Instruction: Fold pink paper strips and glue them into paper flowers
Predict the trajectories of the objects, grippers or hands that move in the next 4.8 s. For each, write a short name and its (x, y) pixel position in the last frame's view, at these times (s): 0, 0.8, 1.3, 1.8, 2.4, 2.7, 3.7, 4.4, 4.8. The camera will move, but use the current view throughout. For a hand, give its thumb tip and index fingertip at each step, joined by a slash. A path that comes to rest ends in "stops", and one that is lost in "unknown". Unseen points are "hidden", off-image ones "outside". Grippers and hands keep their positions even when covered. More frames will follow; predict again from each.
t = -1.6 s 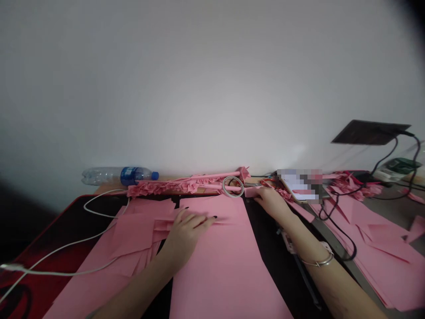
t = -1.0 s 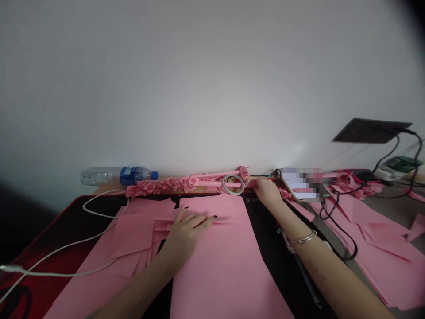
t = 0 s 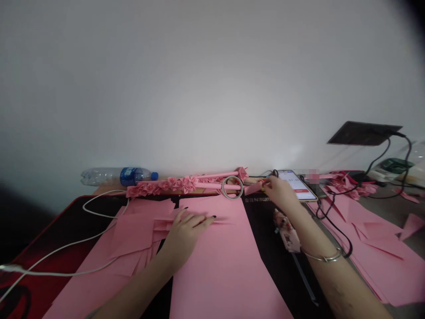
smartphone: (296, 186) hidden hidden (281, 185) (285, 183) (288, 186) stops
hot glue gun: (290, 237) (290, 237) (290, 237) (290, 237) (290, 237) (291, 234) (285, 225) stops

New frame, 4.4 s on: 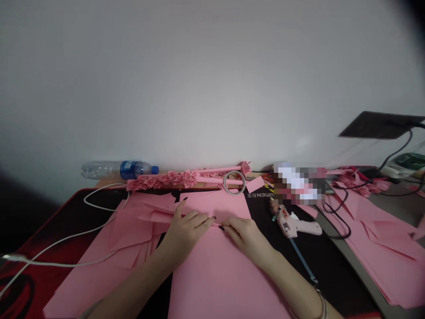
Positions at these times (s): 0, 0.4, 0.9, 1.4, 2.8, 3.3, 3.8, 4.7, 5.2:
long rolled pink paper strip: (187, 219) (187, 221) (181, 226) (180, 228) (179, 239) (178, 239) (178, 237) (180, 244) (184, 233)
left hand: (206, 224)/(214, 222) (205, 225)/(215, 222) (208, 226)/(213, 227) (213, 227)/(214, 230) (211, 234)/(210, 245) (215, 237)/(210, 243) (209, 230)/(203, 238) (213, 238)/(209, 243) unknown
right hand: (224, 228)/(219, 232) (230, 228)/(224, 241) (228, 221)/(227, 234) (226, 224)/(224, 236) (226, 238)/(225, 249) (226, 239)/(221, 244) (228, 235)/(225, 242) (226, 237)/(223, 250) (231, 232)/(226, 240)

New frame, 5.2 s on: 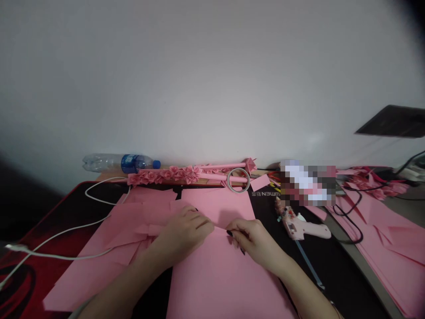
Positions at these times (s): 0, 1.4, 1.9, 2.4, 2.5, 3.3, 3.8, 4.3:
long rolled pink paper strip: (185, 230) (199, 222) (197, 225) (198, 222) (198, 221) (199, 221) (190, 230) (189, 231)
right hand: (234, 232)/(229, 240) (235, 223)/(231, 225) (236, 223)/(231, 225) (237, 222)/(232, 224) (238, 222)/(232, 223) (236, 224)/(230, 226) (229, 231)/(224, 235) (229, 231)/(233, 242)

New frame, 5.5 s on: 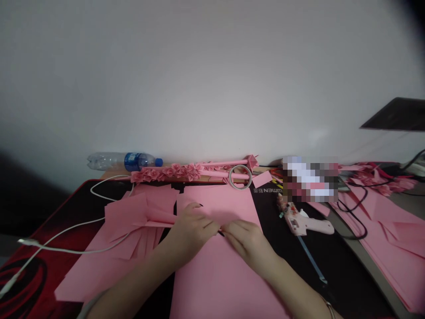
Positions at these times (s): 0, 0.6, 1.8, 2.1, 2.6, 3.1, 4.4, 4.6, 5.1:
long rolled pink paper strip: (189, 227) (192, 223) (207, 215) (209, 217) (212, 217) (214, 214) stops
left hand: (212, 222)/(212, 233) (209, 219)/(208, 226) (205, 205)/(201, 211) (208, 221)/(217, 208) (209, 223)/(215, 205) (209, 223)/(216, 205) (201, 219)/(215, 206) (195, 216)/(213, 202) (194, 214)/(214, 202)
right hand: (226, 231)/(220, 236) (232, 228)/(230, 235) (213, 231)/(214, 208) (217, 228)/(216, 209) (225, 226)/(224, 204) (246, 210)/(240, 193) (244, 214)/(252, 215) (245, 210)/(250, 216) (254, 207)/(259, 224)

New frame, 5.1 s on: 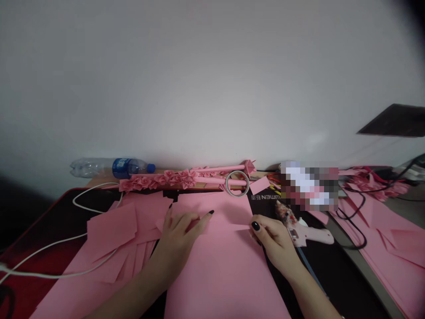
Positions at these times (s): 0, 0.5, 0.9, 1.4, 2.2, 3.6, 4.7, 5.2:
long rolled pink paper strip: (209, 228) (207, 223) (207, 223) (206, 223) (211, 198) (206, 235) (210, 243) (212, 243)
left hand: (187, 228)/(210, 214) (183, 226)/(206, 209) (181, 226)/(205, 210) (176, 227)/(203, 209) (187, 223)/(191, 215) (208, 245)/(195, 268) (219, 247)/(200, 264) (219, 246)/(200, 266)
right hand: (252, 221)/(258, 240) (260, 211)/(259, 235) (248, 213)/(255, 231) (246, 214)/(253, 231) (247, 216)/(252, 231) (202, 241)/(213, 252) (198, 236)/(193, 240) (216, 215)/(209, 223)

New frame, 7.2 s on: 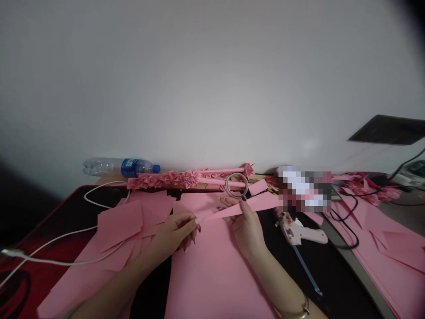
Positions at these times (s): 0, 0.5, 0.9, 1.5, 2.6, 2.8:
left hand: (201, 220)/(196, 233) (204, 233)/(194, 240) (203, 227)/(189, 235) (201, 222)/(188, 232) (194, 226)/(194, 229) (192, 225)/(193, 230)

